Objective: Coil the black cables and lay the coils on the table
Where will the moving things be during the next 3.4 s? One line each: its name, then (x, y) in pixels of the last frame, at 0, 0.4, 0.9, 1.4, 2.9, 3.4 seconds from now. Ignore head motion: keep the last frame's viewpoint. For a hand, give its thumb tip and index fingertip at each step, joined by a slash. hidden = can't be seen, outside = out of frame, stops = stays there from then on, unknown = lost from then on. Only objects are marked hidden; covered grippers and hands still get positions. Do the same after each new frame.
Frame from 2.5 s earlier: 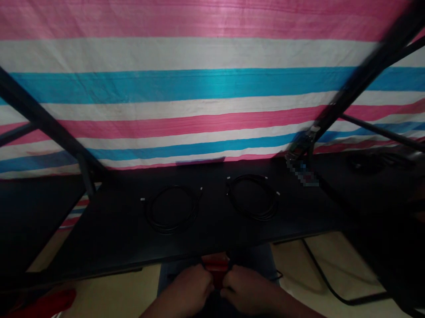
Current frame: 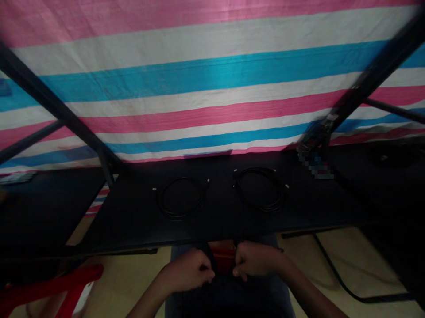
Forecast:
black cable with metal plugs: (224, 274) (222, 280) (224, 278) (228, 246) (225, 257) (220, 247)
left hand: (210, 278)/(213, 288) (202, 285)/(206, 298) (209, 281)/(213, 294) (219, 250)/(217, 266) (210, 261)/(210, 274) (200, 253)/(195, 264)
right hand: (237, 276)/(245, 285) (240, 279)/(251, 289) (237, 279)/(248, 287) (240, 248)/(242, 255) (241, 254)/(248, 261) (244, 251)/(248, 257)

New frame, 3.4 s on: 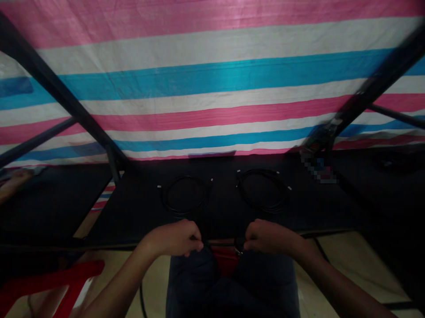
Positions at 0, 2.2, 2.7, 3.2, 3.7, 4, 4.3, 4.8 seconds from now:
black cable with metal plugs: (222, 246) (267, 260) (229, 262) (229, 176) (224, 224) (194, 257) (206, 238) (239, 235)
left hand: (203, 250)/(199, 260) (178, 303)/outside (131, 258)/(115, 276) (140, 207)/(139, 229) (184, 202)/(190, 227) (217, 231)/(222, 244) (232, 235)/(233, 224) (232, 231)/(238, 217)
right hand: (246, 251)/(250, 256) (299, 235)/(320, 244) (327, 233)/(352, 248) (308, 213)/(308, 234) (223, 232)/(220, 258) (222, 213)/(218, 225) (219, 208)/(217, 217) (222, 214)/(227, 226)

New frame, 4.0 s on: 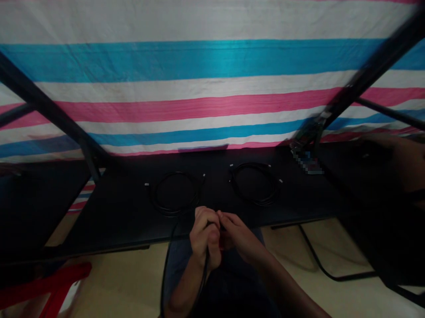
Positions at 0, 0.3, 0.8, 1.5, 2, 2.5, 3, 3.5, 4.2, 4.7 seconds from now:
black cable with metal plugs: (186, 261) (199, 238) (235, 234) (191, 206) (215, 202) (216, 225) (217, 202) (232, 202) (223, 213) (216, 192)
left hand: (211, 233)/(216, 243) (226, 232)/(227, 220) (228, 232)/(234, 216) (147, 174)/(153, 195) (188, 191)/(181, 205) (201, 199)/(196, 207) (196, 182)/(187, 195) (198, 188)/(197, 208) (193, 190)/(183, 205) (162, 177)/(162, 195)
right hand: (216, 211)/(211, 223) (212, 207)/(210, 215) (216, 213)/(221, 224) (235, 217)/(233, 224) (247, 194)/(233, 197) (236, 200)/(230, 205) (243, 194)/(244, 196) (266, 193)/(265, 207) (258, 211)/(263, 222) (275, 216)/(269, 231)

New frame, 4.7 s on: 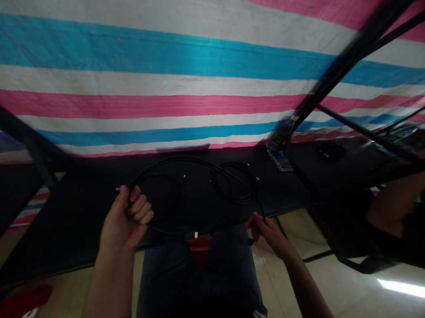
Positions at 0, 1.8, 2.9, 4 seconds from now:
black cable with metal plugs: (194, 194) (234, 196) (214, 217) (216, 198)
left hand: (130, 183)/(131, 202) (206, 185)/(207, 196) (192, 175)/(198, 185) (206, 166)/(197, 174)
right hand: (251, 213)/(246, 228) (263, 206)/(241, 224) (225, 188)/(227, 199) (219, 209)/(214, 206)

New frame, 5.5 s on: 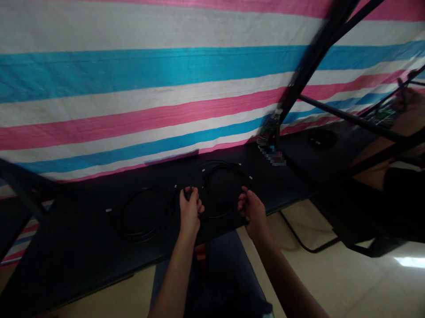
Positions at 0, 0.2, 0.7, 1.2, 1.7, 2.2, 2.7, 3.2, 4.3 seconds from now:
black cable with metal plugs: (219, 192) (227, 188) (230, 183) (230, 183) (229, 186) (226, 188) (227, 188) (226, 192) (228, 186)
left hand: (200, 187)/(192, 190) (206, 185)/(201, 186) (211, 186)/(211, 185) (201, 182)/(202, 189) (208, 177)/(204, 169) (202, 168)/(199, 163) (203, 169)/(206, 166) (200, 184)/(202, 180) (205, 192)/(204, 190)
right hand: (247, 191)/(243, 189) (247, 184)/(246, 184) (253, 171)/(252, 173) (262, 178)/(261, 175) (251, 195)/(254, 189) (252, 202)/(251, 195) (237, 215)/(234, 208) (234, 210)/(230, 208) (240, 202)/(238, 198)

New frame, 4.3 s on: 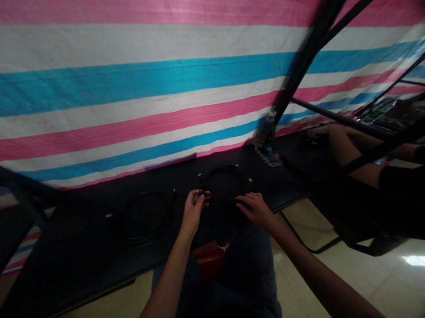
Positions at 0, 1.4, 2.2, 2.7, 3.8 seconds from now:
black cable with metal plugs: (143, 217) (143, 217) (151, 225) (152, 270) (168, 238)
left hand: (203, 195)/(202, 193) (220, 195)/(217, 188) (171, 237)/(172, 235) (177, 280)/(177, 264) (181, 242)/(186, 233)
right hand: (238, 204)/(235, 200) (241, 187)/(249, 181) (185, 232)/(185, 226) (180, 221)/(176, 234) (196, 208)/(192, 211)

